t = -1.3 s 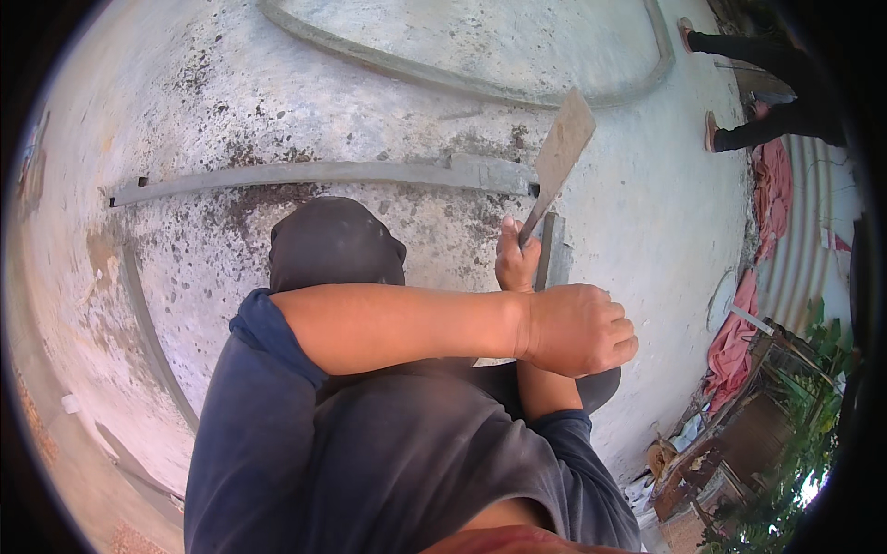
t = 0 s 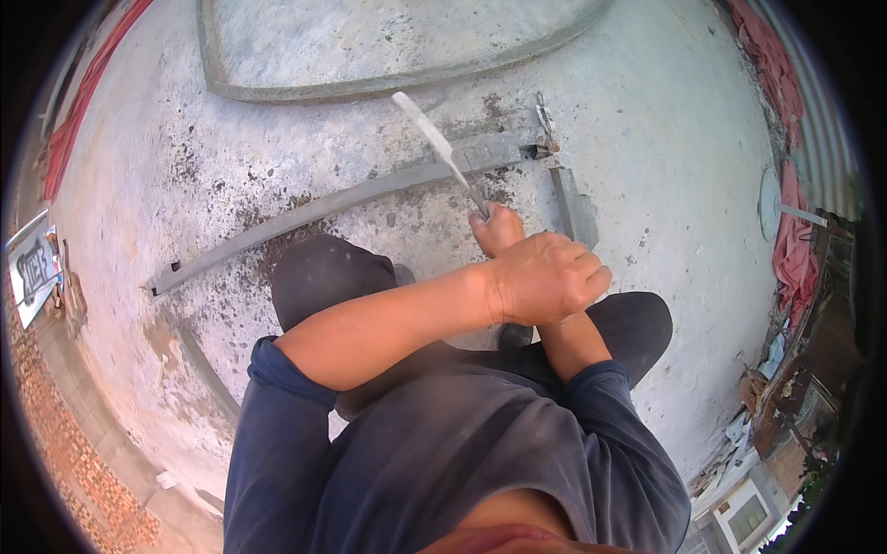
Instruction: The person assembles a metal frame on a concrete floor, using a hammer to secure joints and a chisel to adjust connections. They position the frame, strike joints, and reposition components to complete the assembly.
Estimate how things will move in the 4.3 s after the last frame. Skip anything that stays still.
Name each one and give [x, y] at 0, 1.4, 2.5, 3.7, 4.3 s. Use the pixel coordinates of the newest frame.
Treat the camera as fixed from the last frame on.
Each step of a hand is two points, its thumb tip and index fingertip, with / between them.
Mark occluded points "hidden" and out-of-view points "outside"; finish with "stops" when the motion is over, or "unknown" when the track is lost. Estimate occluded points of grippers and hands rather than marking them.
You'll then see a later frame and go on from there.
flat-bladed steel brick cleaver: [443, 150] [490, 153] [404, 158] [506, 144] [630, 193]
curved gray metal bar: [346, 198] [346, 198] [346, 198] [346, 198] [325, 198]
left hand: [580, 286]/[581, 280] [585, 302]/[588, 295] [589, 297]/[591, 293] [578, 298]/[580, 294] [448, 202]/[438, 184]
right hand: [477, 214]/[483, 218] [494, 220]/[497, 223] [479, 217]/[485, 215] [523, 205]/[529, 207] [649, 223]/[644, 217]

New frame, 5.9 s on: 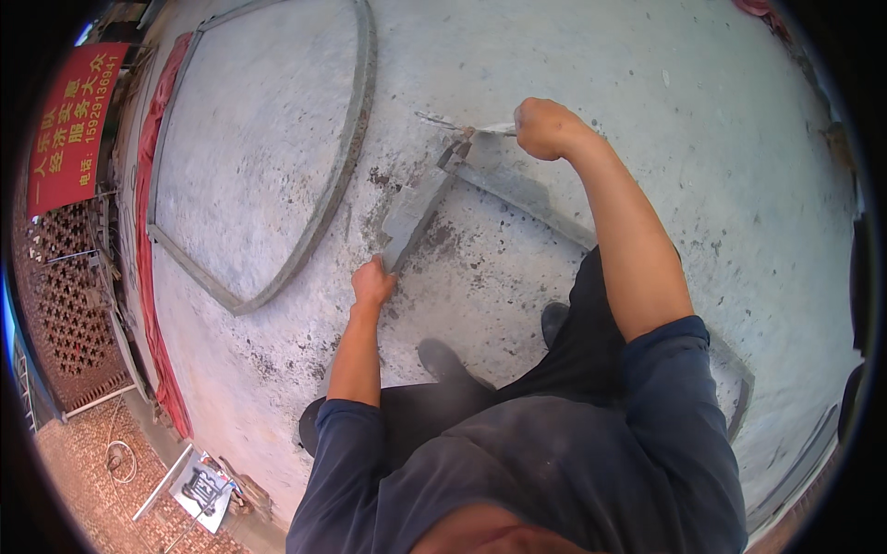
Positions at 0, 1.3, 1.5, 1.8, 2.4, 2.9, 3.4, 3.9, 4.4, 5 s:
flat-bladed steel brick cleaver: [496, 130] [488, 131] [500, 121] [491, 71] [597, 120] [595, 116] [605, 124] [608, 126] [596, 115] [601, 117]
curved gray metal bar: [392, 252] [405, 252] [404, 246] [402, 249] [447, 195] stops
metal locking clamp: [446, 126] [446, 126] [446, 126] [446, 126] [446, 126] [446, 126] [456, 139] [467, 152] [460, 138] [487, 123]
left hand: [393, 272]/[381, 262] [406, 271]/[398, 261] [407, 271]/[400, 260] [413, 272]/[402, 259] [393, 241]/[383, 240] [364, 166]/[363, 159] [475, 133]/[459, 133] [457, 119]/[434, 115] [453, 117]/[433, 109] [492, 120]/[489, 88]
right hand: [540, 134]/[537, 137] [532, 134]/[529, 134] [538, 124]/[538, 125] [537, 93]/[542, 93] [601, 89]/[599, 88] [588, 80]/[587, 84] [636, 121]/[637, 124] [637, 144]/[639, 150] [627, 121]/[630, 129] [629, 113]/[639, 122]

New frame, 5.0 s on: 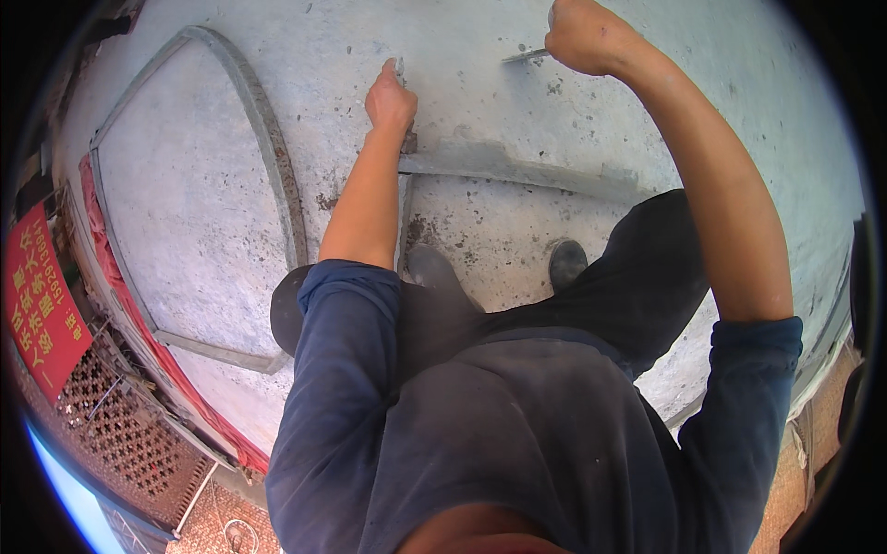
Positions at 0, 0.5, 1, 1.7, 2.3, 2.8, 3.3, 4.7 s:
flat-bladed steel brick cleaver: [527, 57] [522, 57] [531, 58] [531, 57] hidden hidden [573, 54] [403, 69]
curved gray metal bar: [403, 229] [403, 229] [403, 229] [403, 229] [403, 229] [399, 256] [391, 192] [365, 321]
metal locking clamp: [403, 100] [440, 120] [432, 123] [426, 127] stops
left hand: [407, 93]/[388, 60] [425, 116]/[436, 109] [411, 119]/[420, 111] [368, 121]/[375, 114] [342, 143]/[338, 121] [405, 208]/[368, 196] [407, 209]/[376, 199] [411, 209]/[374, 206]
right hand: [560, 41]/[574, 45] [550, 39]/[559, 42] [563, 43]/[576, 46] [569, 45]/[580, 49] [522, 35]/[521, 38] [536, 30]/[532, 30] [625, 57]/[625, 54] [462, 96]/[473, 89]

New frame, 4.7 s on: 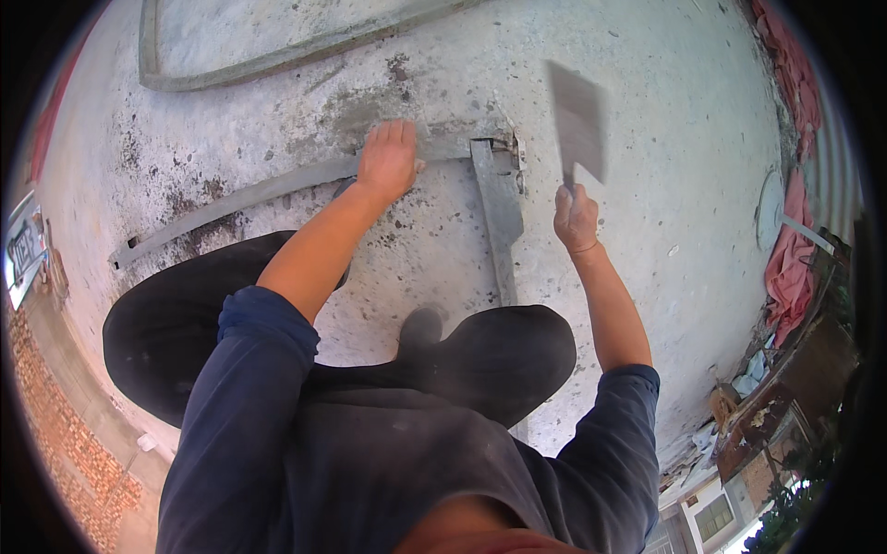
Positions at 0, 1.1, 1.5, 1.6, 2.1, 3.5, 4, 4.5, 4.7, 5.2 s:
flat-bladed steel brick cleaver: [574, 132] [508, 150] [560, 159] [538, 163] [539, 216] [511, 174] [504, 155] [588, 214] [621, 210] [616, 179]
curved gray metal bar: [302, 177] [306, 174] [308, 175] [308, 172] [306, 177] [415, 141] [421, 141] [303, 174] [316, 166] [297, 167]
right hand: [559, 189]/[567, 196] [543, 206]/[554, 214] [564, 222]/[570, 237] [562, 221]/[570, 236] [549, 269]/[550, 289] [536, 234]/[543, 242] [532, 225]/[539, 232] [585, 276]/[594, 277] [634, 258]/[635, 250] [638, 197]/[636, 194]

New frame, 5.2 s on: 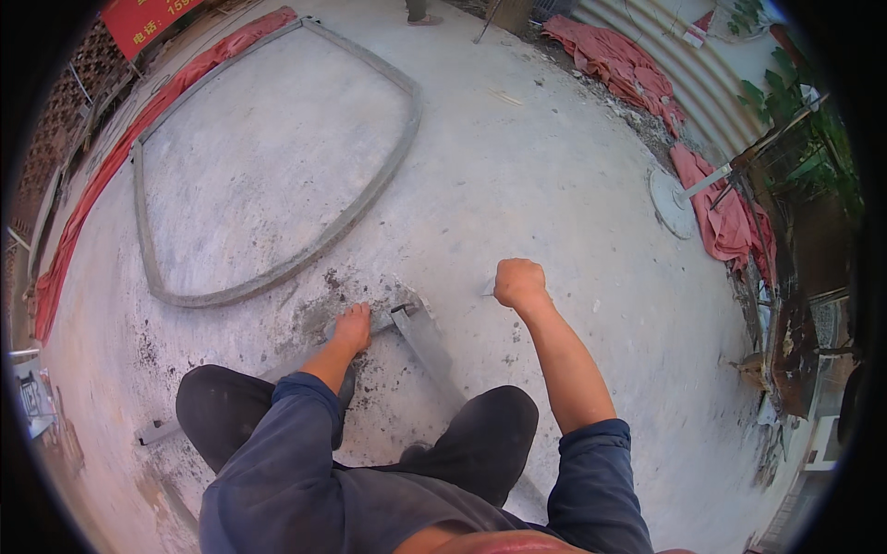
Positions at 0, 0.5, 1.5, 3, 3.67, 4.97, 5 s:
flat-bladed steel brick cleaver: [489, 288] [499, 301] [413, 298] [356, 269] [365, 311] [383, 314] [381, 328]
curved gray metal bar: [288, 366] [286, 372] [282, 378] [260, 384] stops
left hand: [366, 335]/[364, 309] [362, 335]/[357, 307] [364, 339]/[358, 313] [208, 466]/[196, 445] [229, 511]/[212, 483] [225, 500]/[215, 477] [224, 497]/[214, 473]
right hand: [510, 289]/[510, 288] [534, 317]/[539, 318] [453, 313]/[449, 300] [381, 331]/[394, 343] [397, 357]/[405, 354] [418, 369]/[423, 370] [425, 370]/[430, 371]

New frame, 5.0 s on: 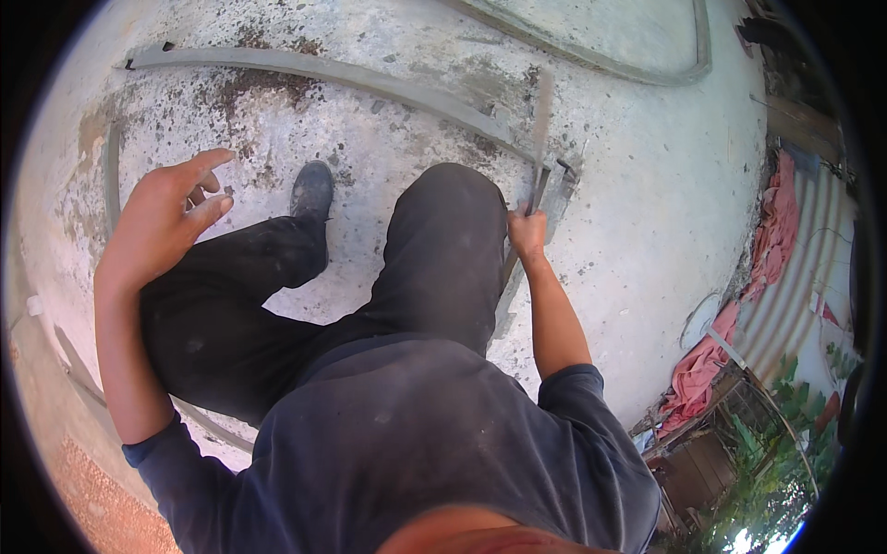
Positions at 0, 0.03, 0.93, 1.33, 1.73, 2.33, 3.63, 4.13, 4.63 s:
flat-bladed steel brick cleaver: [539, 145] [518, 149] [546, 159] [555, 169] [558, 163] [554, 151] [538, 109] [534, 91] [513, 97]
left hand: [217, 210]/[227, 161] [220, 205]/[231, 155] [226, 206]/[238, 153] [221, 206]/[237, 151] [227, 207]/[240, 151] [232, 207]/[244, 154] [185, 260]/[177, 223] [205, 282]/[198, 247] [210, 298]/[200, 264]
right hand: [514, 213]/[515, 218] [514, 218]/[514, 222] [524, 218]/[527, 226] [521, 228]/[524, 236] [524, 224]/[524, 231] [512, 213]/[516, 224] [496, 190]/[501, 200] [501, 174]/[504, 185] [503, 180]/[507, 184]

